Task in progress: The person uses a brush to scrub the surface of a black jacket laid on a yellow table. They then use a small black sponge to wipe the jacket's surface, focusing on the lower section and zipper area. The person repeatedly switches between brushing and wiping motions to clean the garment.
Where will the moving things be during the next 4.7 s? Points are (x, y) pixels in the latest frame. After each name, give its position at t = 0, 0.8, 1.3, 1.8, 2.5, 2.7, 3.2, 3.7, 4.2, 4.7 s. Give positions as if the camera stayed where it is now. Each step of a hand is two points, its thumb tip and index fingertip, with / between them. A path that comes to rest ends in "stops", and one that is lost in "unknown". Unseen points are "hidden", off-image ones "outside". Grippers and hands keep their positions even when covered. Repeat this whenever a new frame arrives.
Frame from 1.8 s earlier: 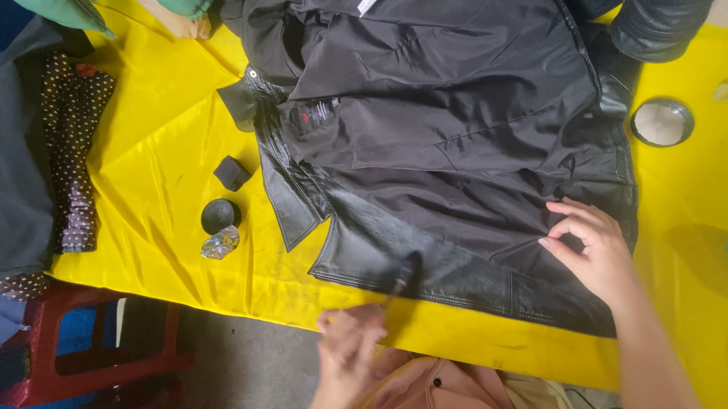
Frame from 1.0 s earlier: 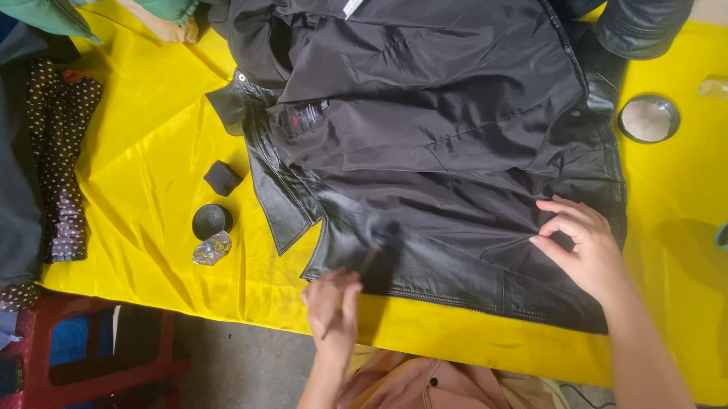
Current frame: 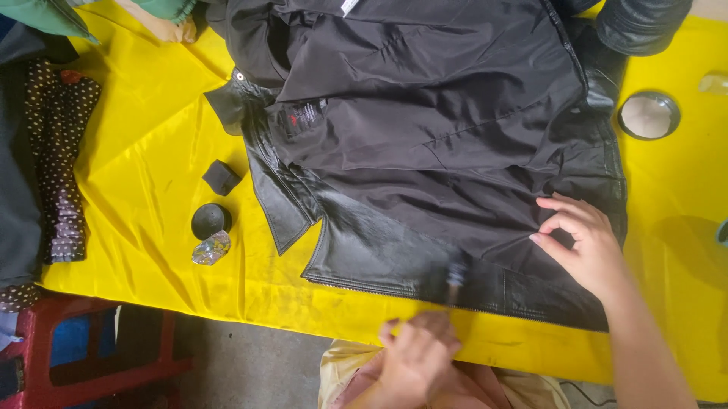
thin brush with dark head: (450, 304) (440, 320) (389, 300) (320, 296) (322, 299) (323, 292) (255, 283) (261, 253) stops
small black sponge: (221, 177) (221, 177) (221, 177) (221, 177) (221, 177) (221, 177) (221, 177) (221, 177) (220, 176) (384, 213)
left hand: (429, 345)/(430, 326) (432, 352)/(434, 357) (403, 344)/(402, 338) (317, 305)/(317, 299) (318, 316)/(312, 315) (323, 306)/(322, 308) (263, 301)/(260, 300) (202, 251)/(217, 221) (220, 186)/(220, 162) (369, 245)/(383, 209)

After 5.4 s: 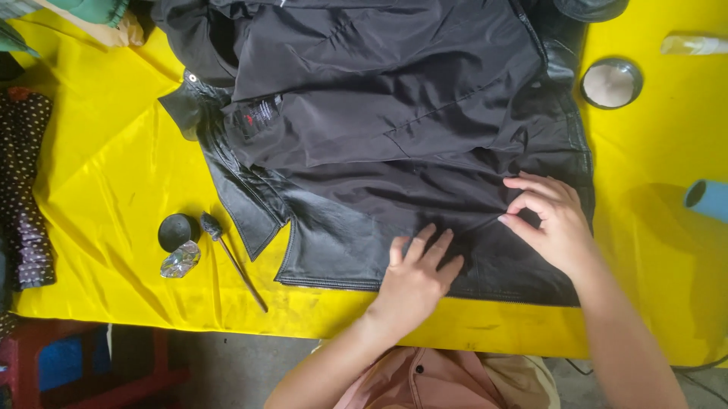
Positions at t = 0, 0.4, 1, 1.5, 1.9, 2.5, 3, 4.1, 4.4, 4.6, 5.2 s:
small black sponge: (438, 248) (417, 254) (430, 260) (385, 235) (379, 239) (330, 227) (252, 228) (218, 180) (257, 177) (238, 165) (264, 235)
left hand: (444, 271)/(457, 262) (412, 277)/(428, 262) (431, 285)/(448, 272) (390, 257)/(402, 234) (385, 247)/(397, 234) (330, 238)/(341, 224) (259, 230)/(252, 218) (224, 185)/(226, 177) (278, 195)/(282, 192) (247, 178)/(254, 178) (269, 240)/(282, 234)
right hand: (501, 219)/(512, 220) (501, 219)/(511, 220) (501, 220)/(513, 220) (501, 219)/(511, 219) (502, 221)/(512, 220) (500, 225)/(510, 226) (399, 230)/(396, 232) (345, 192)/(326, 189) (306, 206)/(291, 164) (303, 207)/(297, 163) (314, 197)/(294, 158)

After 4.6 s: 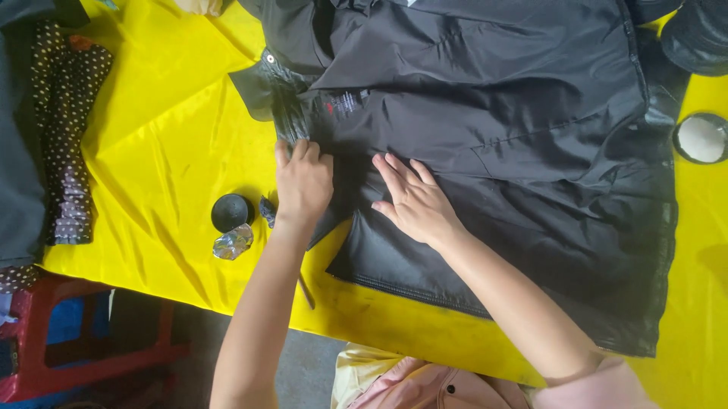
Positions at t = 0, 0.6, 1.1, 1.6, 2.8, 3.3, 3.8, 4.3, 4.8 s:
small black sponge: (313, 152) (338, 228) (339, 276) (354, 302) (378, 303) (401, 313) (424, 313) (392, 279) (355, 285)
left hand: (317, 166)/(323, 167) (340, 234)/(352, 230) (338, 278)/(346, 276) (343, 303)/(363, 302) (374, 308)/(383, 300) (389, 316)/(408, 311) (422, 319)/(430, 312) (380, 278)/(395, 272) (337, 286)/(358, 280)
right hand: (375, 205)/(376, 160) (386, 197)/(376, 155) (385, 196)/(379, 152) (384, 196)/(379, 152) (404, 208)/(388, 181) (404, 202)/(389, 175) (401, 198)/(389, 174) (450, 202)/(441, 184) (474, 221)/(463, 193)

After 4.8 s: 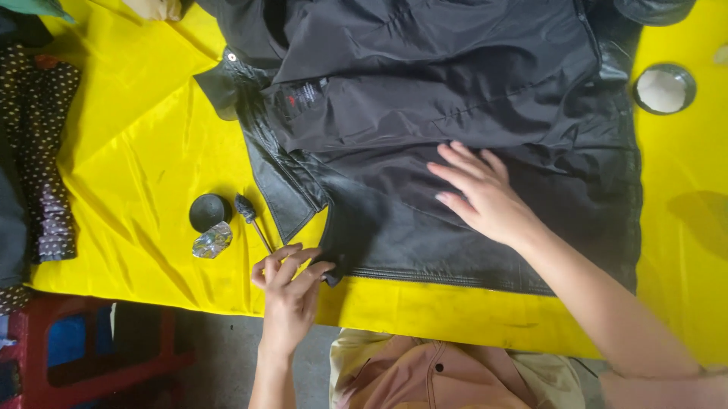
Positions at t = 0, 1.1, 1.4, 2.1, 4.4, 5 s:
small black sponge: (330, 269) (476, 277) (399, 268) (349, 263) (343, 214) (318, 221)
left hand: (314, 272)/(332, 264) (461, 289)/(485, 273) (385, 278)/(409, 265) (337, 267)/(357, 256) (337, 230)/(353, 215) (297, 234)/(314, 212)
right hand: (442, 195)/(428, 169) (633, 290)/(655, 260) (627, 288)/(656, 262) (625, 290)/(659, 262) (627, 287)/(672, 258) (628, 289)/(675, 259)

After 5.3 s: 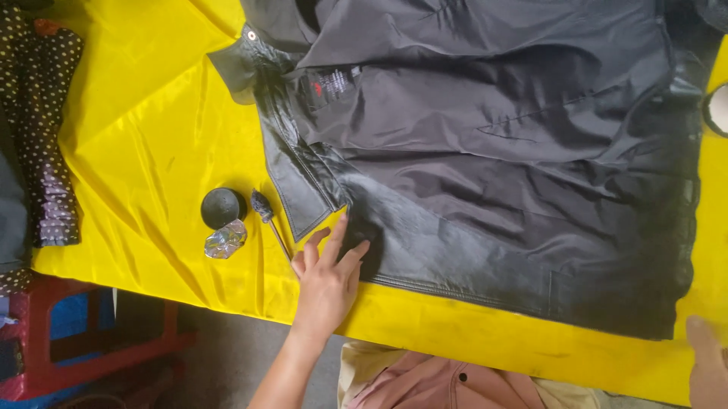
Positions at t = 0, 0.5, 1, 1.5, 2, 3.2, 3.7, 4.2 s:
small black sponge: (357, 242) (338, 222) (326, 233) (380, 281) (346, 258) (362, 309) (326, 294) (358, 284)
left hand: (353, 258)/(365, 244) (350, 228)/(348, 214) (329, 250)/(330, 241) (371, 293)/(391, 276) (342, 265)/(353, 252) (353, 321)/(362, 307) (319, 310)/(319, 291) (347, 299)/(351, 277)
right hand: (686, 308)/(718, 314) (431, 207)/(411, 179) (428, 204)/(412, 176) (428, 209)/(413, 174) (428, 209)/(415, 172) (434, 208)/(421, 172) unknown

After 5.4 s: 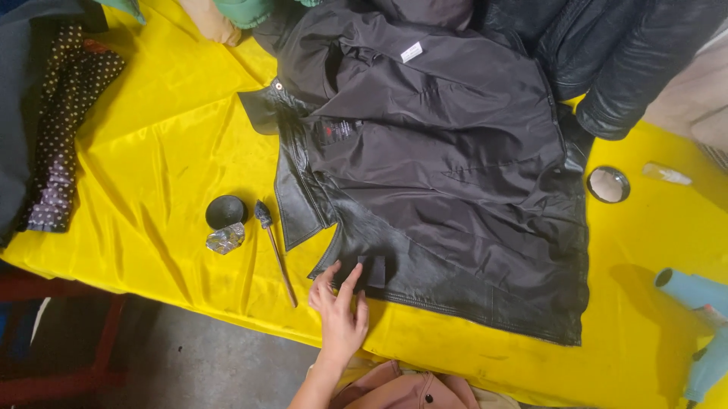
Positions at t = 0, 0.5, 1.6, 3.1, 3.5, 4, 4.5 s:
small black sponge: (369, 270) (370, 270) (464, 283) (486, 304) (415, 266) (422, 258) (457, 270)
left hand: (361, 292)/(359, 267) (359, 293)/(357, 267) (467, 294)/(480, 281) (482, 316)/(498, 311) (422, 273)/(429, 262) (433, 274)/(435, 259) (462, 275)/(465, 272)

